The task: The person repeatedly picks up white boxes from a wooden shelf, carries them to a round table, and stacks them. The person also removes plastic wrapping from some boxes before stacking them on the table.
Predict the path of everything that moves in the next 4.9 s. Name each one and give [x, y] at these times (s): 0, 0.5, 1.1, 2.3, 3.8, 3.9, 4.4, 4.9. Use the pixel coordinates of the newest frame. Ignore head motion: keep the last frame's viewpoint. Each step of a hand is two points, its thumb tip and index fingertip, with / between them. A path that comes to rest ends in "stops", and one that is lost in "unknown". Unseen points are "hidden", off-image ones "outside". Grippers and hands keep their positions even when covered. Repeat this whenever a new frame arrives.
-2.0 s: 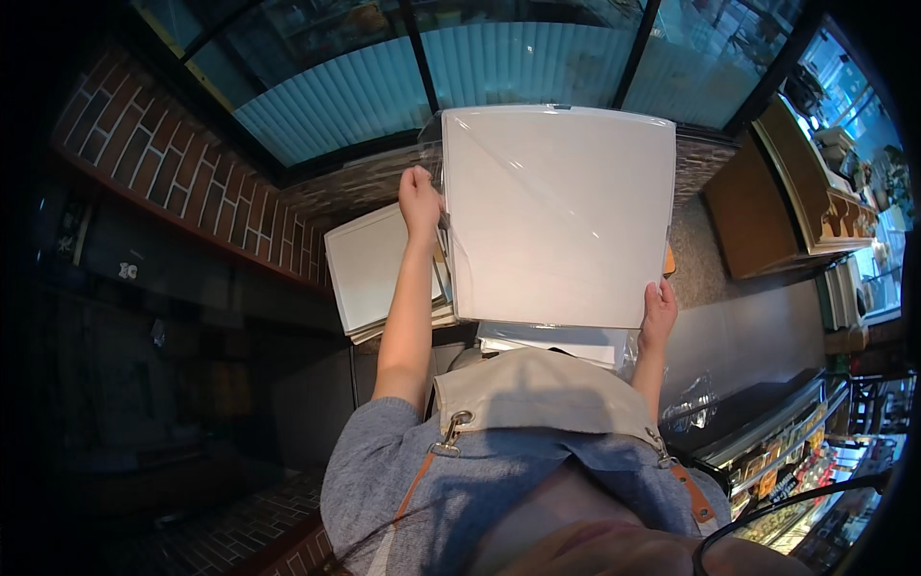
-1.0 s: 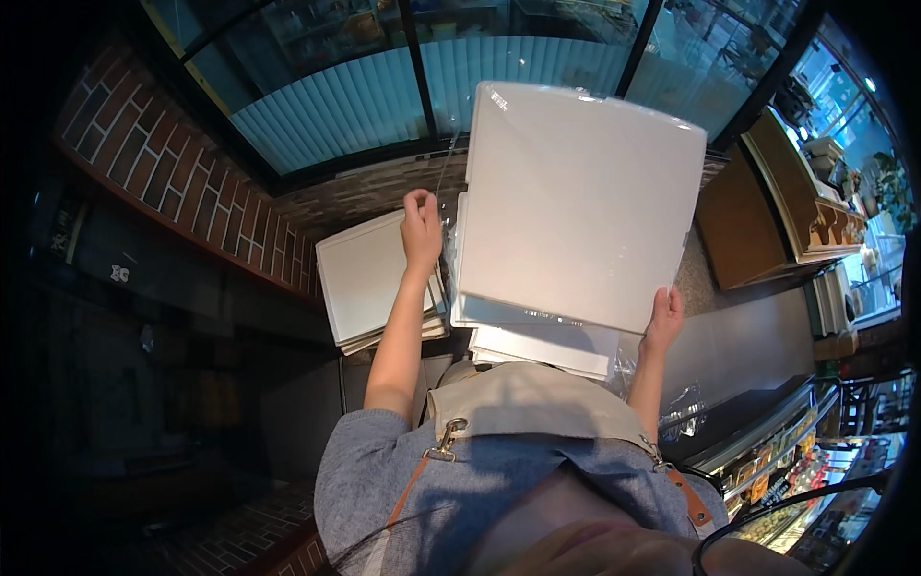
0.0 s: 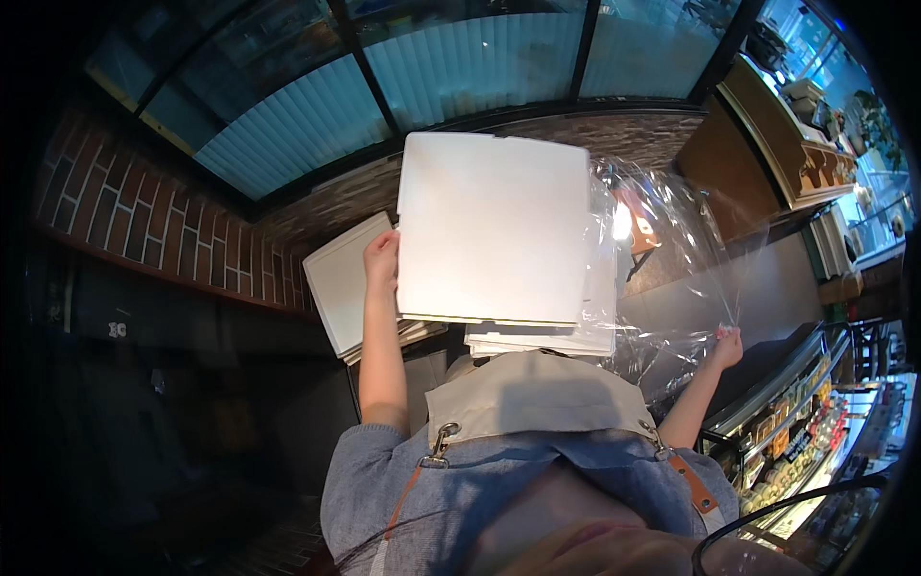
white square cake board: [494, 228] [512, 256] [504, 256] [511, 318] stops
white square cake board: hidden [595, 291] [595, 291] [627, 247] [609, 199] [610, 204] [603, 183] [603, 175]
clear plastic wrapper: [662, 259] [667, 363] [636, 360] hidden hidden hidden hidden hidden
clear plastic wrapper: hidden [596, 285] [596, 285] [627, 247] [601, 198] [599, 201] [595, 182] [591, 172]
left hand: [398, 232]/[403, 231] [441, 272]/[438, 277] [430, 255]/[434, 262] [455, 193]/[445, 175] [434, 156]/[437, 164] [415, 152]/[422, 162] [457, 180]/[450, 184] [414, 174]/[411, 167]
right hand: [736, 327]/[726, 327] [729, 420]/[729, 424] [613, 331]/[621, 334] [723, 316]/[720, 308] [657, 289]/[652, 286] [657, 287]/[652, 285] [654, 272]/[646, 266] [663, 269]/[655, 268]

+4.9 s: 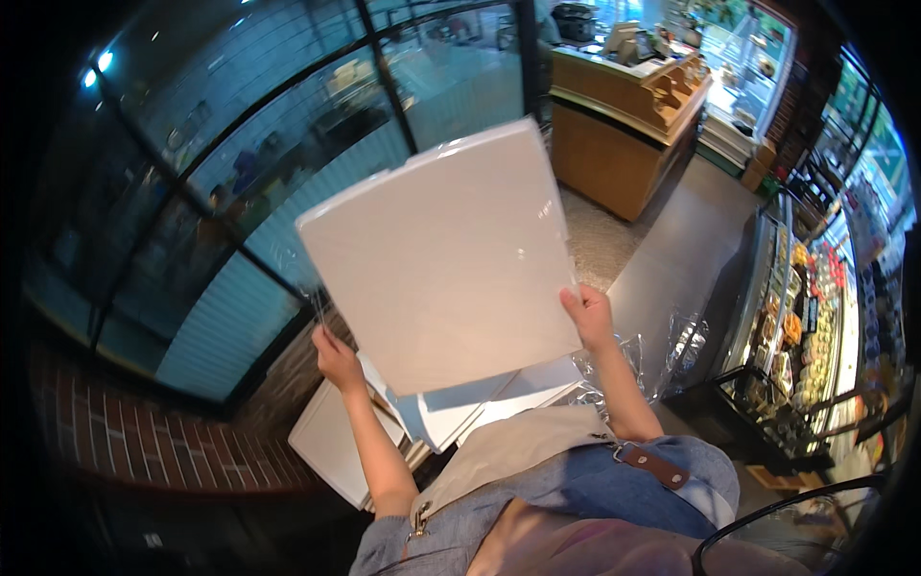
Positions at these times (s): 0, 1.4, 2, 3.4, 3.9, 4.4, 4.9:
white square cake board: [446, 262] [439, 336] [443, 359] [392, 417] stops
white square cake board: hidden hidden [542, 353] [487, 309] [483, 323] [483, 318] [466, 306]
clear plastic wrapper: [443, 262] [609, 296] [627, 345] hidden hidden hidden hidden
clear plastic wrapper: hidden hidden [540, 346] [488, 309] [483, 323] [484, 317] [466, 306]
left hand: [328, 330]/[324, 326] [360, 364]/[371, 364] [399, 398]/[394, 407] [346, 298]/[348, 293] [341, 323]/[339, 329] [323, 320]/[334, 315] [346, 335]/[332, 341]
right hand: [564, 292]/[559, 295] [692, 317]/[683, 323] [648, 375]/[649, 370] [600, 304]/[592, 298] [580, 304]/[573, 306] [576, 306]/[566, 309] [562, 311]/[553, 311]

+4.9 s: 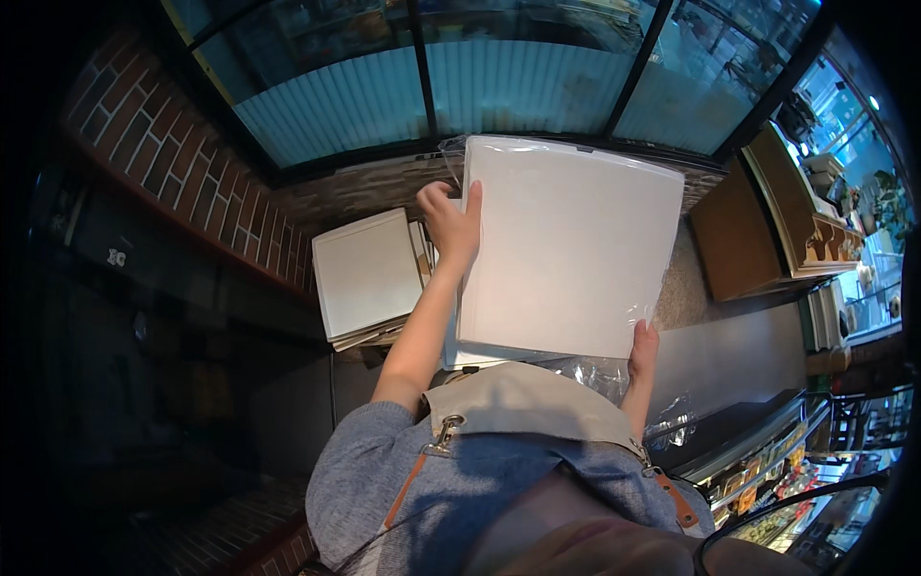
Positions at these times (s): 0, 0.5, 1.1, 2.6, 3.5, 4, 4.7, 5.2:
white square cake board: [568, 248] [568, 244] [587, 227] [601, 243] [502, 245] [509, 274] stops
clear plastic wrapper: [568, 248] [565, 244] [582, 227] [606, 244] [668, 350] [597, 374] hidden hidden
white box lid with gold dots: [366, 274] [366, 274] [366, 274] [366, 274] [366, 274] [366, 274] [365, 273] [344, 284]
left hand: [467, 189]/[448, 184] [438, 176]/[448, 191] [454, 225]/[456, 221] [502, 240]/[519, 248] [416, 278]/[431, 277] [425, 312]/[423, 316] [383, 328]/[388, 338] [366, 328]/[365, 328]
right hand: [640, 320]/[631, 312] [641, 318]/[632, 313] [648, 316]/[636, 311] [680, 334]/[667, 331] [690, 410]/[696, 406] [628, 375]/[649, 372] [442, 335]/[435, 325] [401, 331]/[389, 314]

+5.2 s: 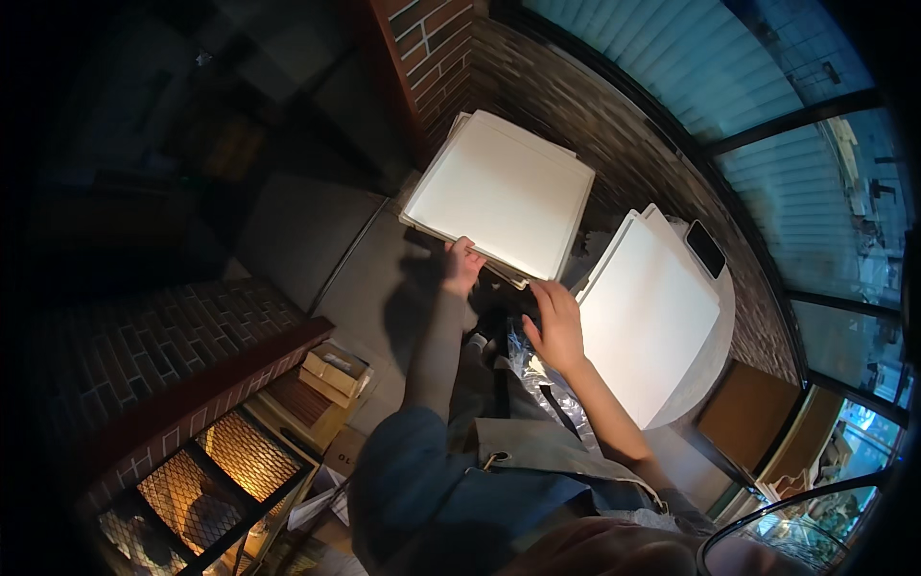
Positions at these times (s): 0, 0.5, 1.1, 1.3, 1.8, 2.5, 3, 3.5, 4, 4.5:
white box lid with gold dots: [501, 194] [550, 278] [656, 357] [654, 355] [671, 356] [654, 348] [643, 304] [579, 283] stops
white box lid with gold dots: hidden [421, 223] [376, 203] [373, 206] [383, 207] [385, 212] [317, 237] [317, 314] [628, 273] [625, 318]
left hand: [471, 240]/[467, 236] [455, 259]/[447, 246] [309, 269]/[298, 269] [316, 270]/[303, 269] [309, 276]/[297, 276] [318, 280]/[304, 280] [263, 324]/[252, 328] [298, 376]/[277, 379] [597, 317]/[588, 274] [560, 328]/[539, 317]
right hand: [534, 312]/[538, 288] [523, 318]/[529, 316] [664, 388]/[667, 391] [665, 386]/[665, 392] [687, 391]/[670, 381] [661, 385]/[663, 390] [670, 325]/[670, 324] [544, 262]/[556, 246] [678, 378]/[681, 346] [660, 385]/[659, 387]

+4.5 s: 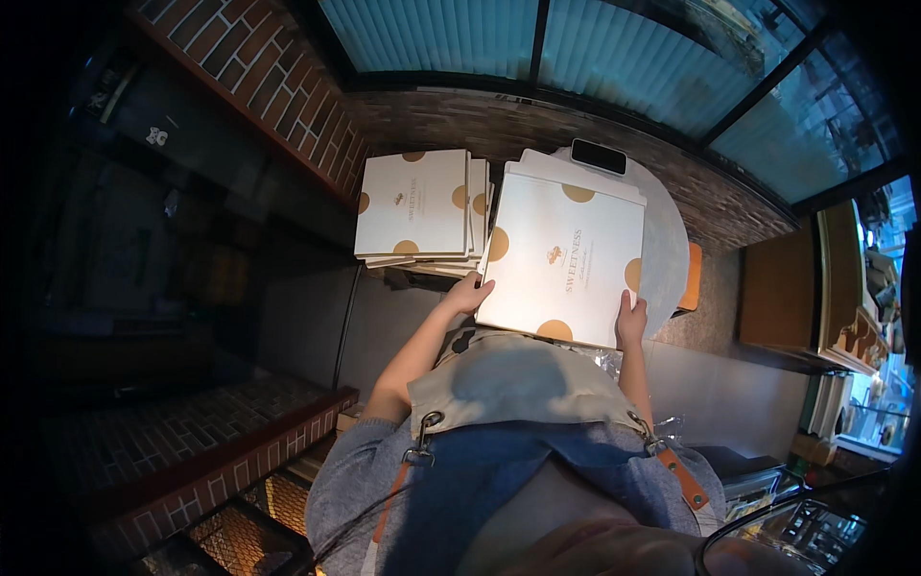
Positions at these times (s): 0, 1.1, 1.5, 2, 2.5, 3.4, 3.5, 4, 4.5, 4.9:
white box lid with gold dots: [566, 255] [435, 203] [388, 208] stops
white box lid with gold dots: hidden hidden hidden hidden [392, 570] [392, 570] [392, 570] [392, 570] outside outside
bunch of white box lids: hidden hidden hidden hidden [429, 539] [429, 539] [429, 539] [429, 539] [430, 539] [448, 564]
left hand: [496, 283]/[481, 287] [355, 282]/[357, 272] [334, 246]/[329, 262] [488, 364]/[489, 366] [473, 456]/[474, 458] [503, 527]/[508, 524] [501, 529]/[507, 525] [449, 551]/[461, 545] [438, 546]/[450, 549] [462, 570]/[471, 573]
right hand: [627, 292]/[633, 297] [521, 203]/[523, 204] [508, 261]/[515, 250] [614, 420]/[695, 409] outside outside outside [382, 567]/[370, 573] [393, 568]/[388, 574] outside

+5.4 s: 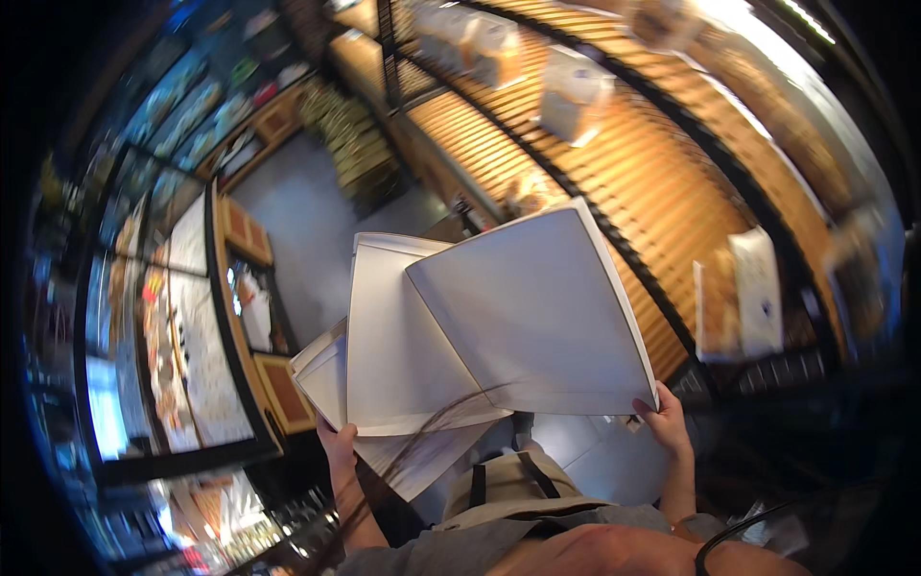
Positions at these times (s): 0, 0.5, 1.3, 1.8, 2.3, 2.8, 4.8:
white box lid with gold dots: [535, 314] [679, 516] outside outside outside outside outside
bunch of white box lids: [396, 353] [582, 439] [768, 544] [767, 527] [774, 512] [773, 505] [765, 531]
left hand: [351, 427]/[336, 401] [509, 460]/[521, 428] [753, 566]/[772, 545] [799, 516]/[816, 501] [807, 506]/[823, 494] [806, 498]/[823, 483] [799, 521]/[807, 505]
right hand: [639, 400]/[640, 385] outside outside outside outside outside outside

